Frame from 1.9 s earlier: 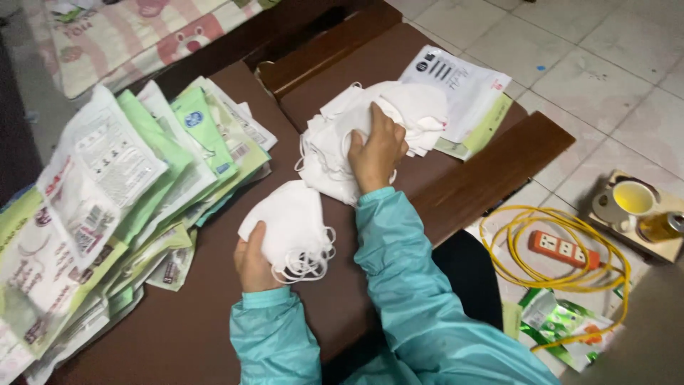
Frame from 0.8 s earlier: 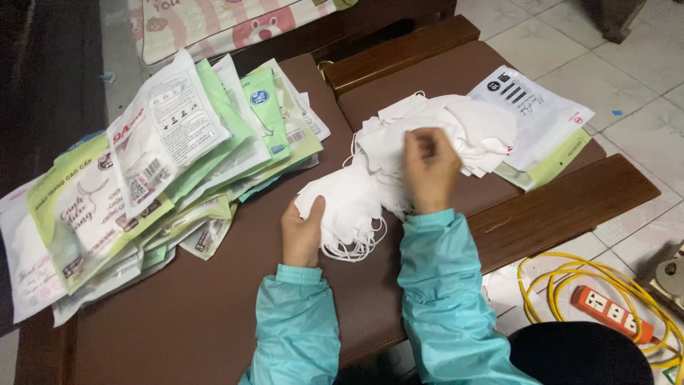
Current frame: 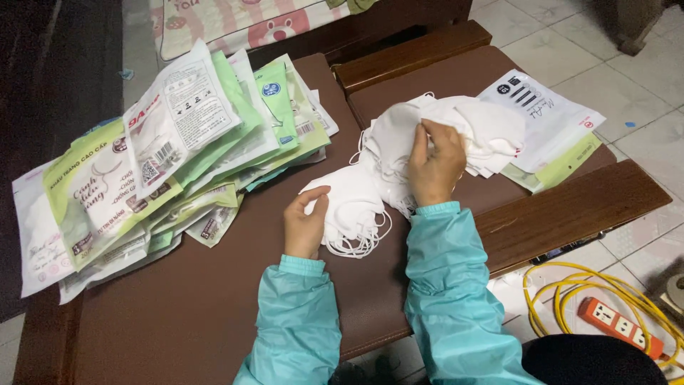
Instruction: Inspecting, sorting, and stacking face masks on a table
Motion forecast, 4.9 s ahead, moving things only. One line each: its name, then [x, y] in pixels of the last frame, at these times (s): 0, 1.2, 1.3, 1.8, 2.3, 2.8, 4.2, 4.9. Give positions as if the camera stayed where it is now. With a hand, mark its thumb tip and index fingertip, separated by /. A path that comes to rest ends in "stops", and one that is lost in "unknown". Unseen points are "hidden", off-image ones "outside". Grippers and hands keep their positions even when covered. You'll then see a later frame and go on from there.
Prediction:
white face mask: hidden [385, 123] [370, 131] [328, 184] hidden hidden hidden hidden
white face mask: hidden hidden hidden hidden [397, 123] [337, 176] hidden hidden
left hand: [325, 197]/[327, 188] [317, 192]/[316, 190] [310, 186]/[311, 184] [319, 188]/[304, 179] [311, 192]/[312, 180] [320, 186]/[285, 172] [318, 189]/[311, 182] [319, 191]/[315, 179]
right hand: [421, 127]/[421, 122] [406, 134]/[412, 130] [393, 140]/[396, 134] [400, 140]/[408, 132] [421, 135]/[424, 128] [364, 176]/[365, 173] [361, 176]/[366, 184] [430, 139]/[431, 132]

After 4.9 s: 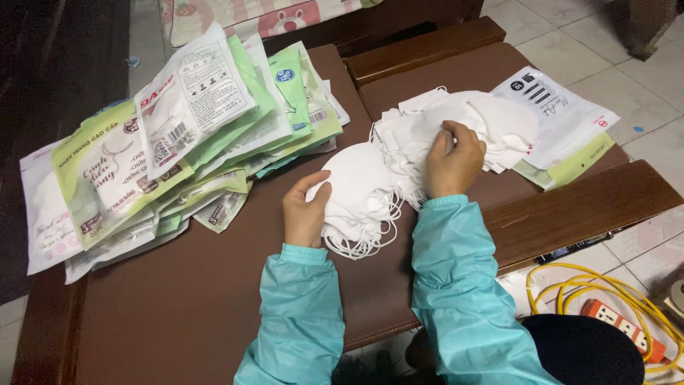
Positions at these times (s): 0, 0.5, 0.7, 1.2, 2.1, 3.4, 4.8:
stack of white face masks: [355, 196] [356, 211] [354, 196] [355, 196] [333, 214] [348, 204] [350, 197]
white face mask: [425, 130] [353, 179] hidden hidden hidden hidden hidden
white face mask: hidden hidden hidden [422, 124] [304, 163] hidden hidden
left hand: [329, 183]/[325, 171] [324, 172]/[323, 174] [330, 186]/[317, 168] [331, 186]/[325, 171] [285, 186]/[281, 178] [313, 175]/[323, 176] [325, 189]/[325, 180]
right hand: [443, 134]/[444, 127] [378, 164]/[375, 158] [399, 141]/[401, 139] [430, 134]/[451, 116] [353, 200]/[361, 160] [359, 174]/[363, 161] [456, 127]/[457, 123]

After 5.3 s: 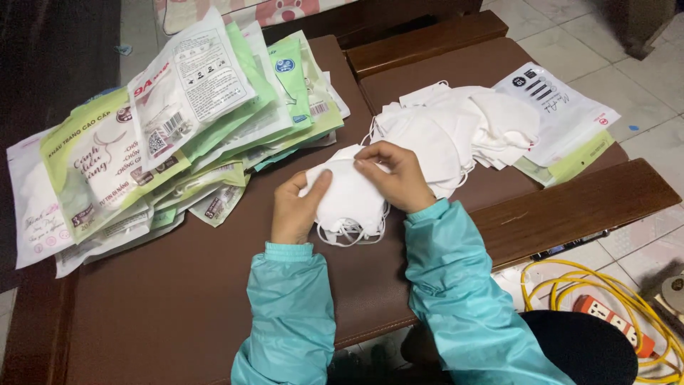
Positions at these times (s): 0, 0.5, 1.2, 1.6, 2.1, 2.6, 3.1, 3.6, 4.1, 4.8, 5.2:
stack of white face masks: [348, 199] [347, 190] [348, 202] [344, 190] [344, 189] [345, 190] [345, 192] [344, 206] [346, 190] [346, 201] [335, 190]
white face mask: hidden [414, 140] [365, 185] [343, 190] hidden hidden hidden hidden hidden hidden hidden
white face mask: hidden hidden hidden hidden hidden [416, 138] [423, 129] [357, 178] [344, 183] hidden hidden
white face mask: hidden hidden hidden hidden hidden hidden hidden hidden [414, 140] [348, 184] hidden
left hand: [335, 177]/[333, 178] [324, 176]/[318, 169] [309, 163]/[327, 169] [321, 176]/[306, 157] [319, 178]/[315, 166] [321, 178]/[318, 167] [321, 179]/[321, 167] [307, 164]/[325, 171] [320, 175]/[316, 172] [318, 166]/[323, 171] [303, 176]/[286, 158]
right hand: [355, 163]/[356, 154] [429, 151]/[446, 126] [377, 156]/[380, 140] [420, 144]/[436, 126] [421, 161]/[440, 130] [422, 159]/[434, 143] [432, 136]/[445, 122] [375, 155]/[380, 140] [418, 161]/[437, 137] [365, 173]/[371, 149] [382, 181]/[371, 121]

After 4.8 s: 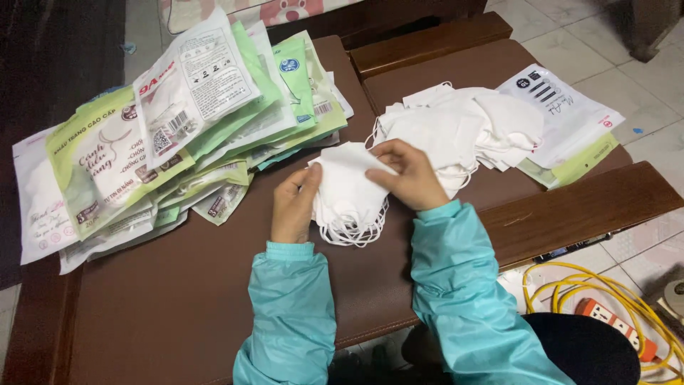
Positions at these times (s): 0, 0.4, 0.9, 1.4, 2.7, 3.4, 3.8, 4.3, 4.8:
stack of white face masks: [348, 201] [337, 190] [324, 200] [318, 199] [325, 182] [329, 179] [327, 181] [329, 184] [333, 179]
left hand: [320, 166]/[325, 170] [305, 175]/[288, 157] [300, 173]/[298, 171] [286, 165]/[291, 172] [291, 171]/[295, 157] [283, 169]/[279, 146] [273, 180]/[263, 150] [294, 187]/[290, 145] [332, 186]/[309, 145]
right hand: [367, 173]/[373, 149] [384, 181]/[374, 121] [339, 186]/[339, 166] [346, 255]/[333, 161] [337, 209]/[343, 151] [339, 204]/[351, 156] [343, 193]/[351, 187] [340, 195]/[350, 187] [334, 203]/[342, 177]

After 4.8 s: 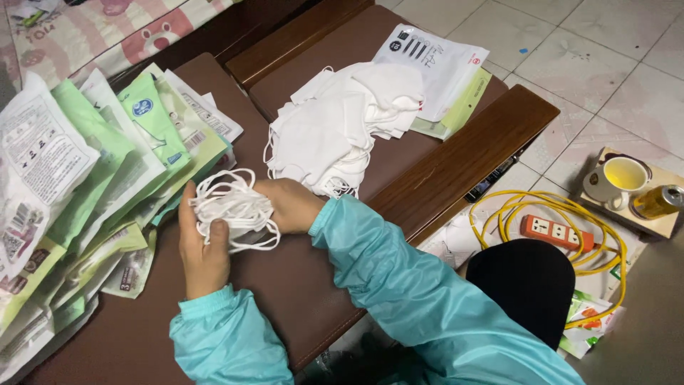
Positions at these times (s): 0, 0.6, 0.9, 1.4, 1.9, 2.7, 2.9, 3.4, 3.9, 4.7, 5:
stack of white face masks: [232, 209] [253, 225] [253, 230] [228, 214] [226, 214] [230, 213] stops
left hand: [223, 221]/[190, 186] [269, 257]/[227, 192] [262, 228]/[243, 213] [210, 201]/[214, 198] [204, 199]/[212, 194] stops
right hand: [247, 230]/[247, 202] [259, 242]/[260, 220] [261, 242]/[258, 215] [260, 187]/[249, 161] [259, 196]/[247, 167] [258, 188]/[250, 173] [256, 189]/[246, 151] [257, 197]/[251, 175] [257, 190]/[247, 176] [256, 207]/[249, 177] [258, 206]/[249, 178]

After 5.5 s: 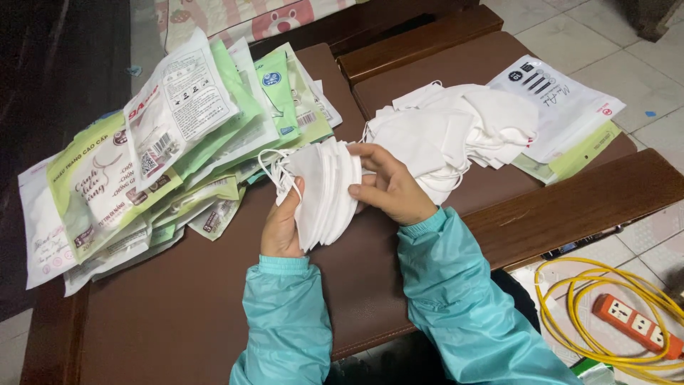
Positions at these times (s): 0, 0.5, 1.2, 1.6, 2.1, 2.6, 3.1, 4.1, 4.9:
stack of white face masks: [322, 191] [323, 191] [326, 195] [326, 194] [325, 194] [327, 195] [328, 196] [404, 104] [316, 186]
left hand: [307, 169]/[313, 168] [306, 170]/[311, 168] [309, 173]/[311, 172] [309, 173]/[312, 172] [309, 174]/[312, 172] [310, 173]/[311, 172] [311, 174]/[312, 172] [337, 198]/[321, 182] [324, 207]/[306, 174]
right hand: [347, 190]/[345, 147] [348, 183]/[346, 159] [356, 168]/[348, 154] [353, 181]/[348, 162] [351, 183]/[346, 162] [353, 179]/[347, 166] [355, 172]/[347, 156] [417, 135]/[442, 114] [342, 196]/[345, 156]

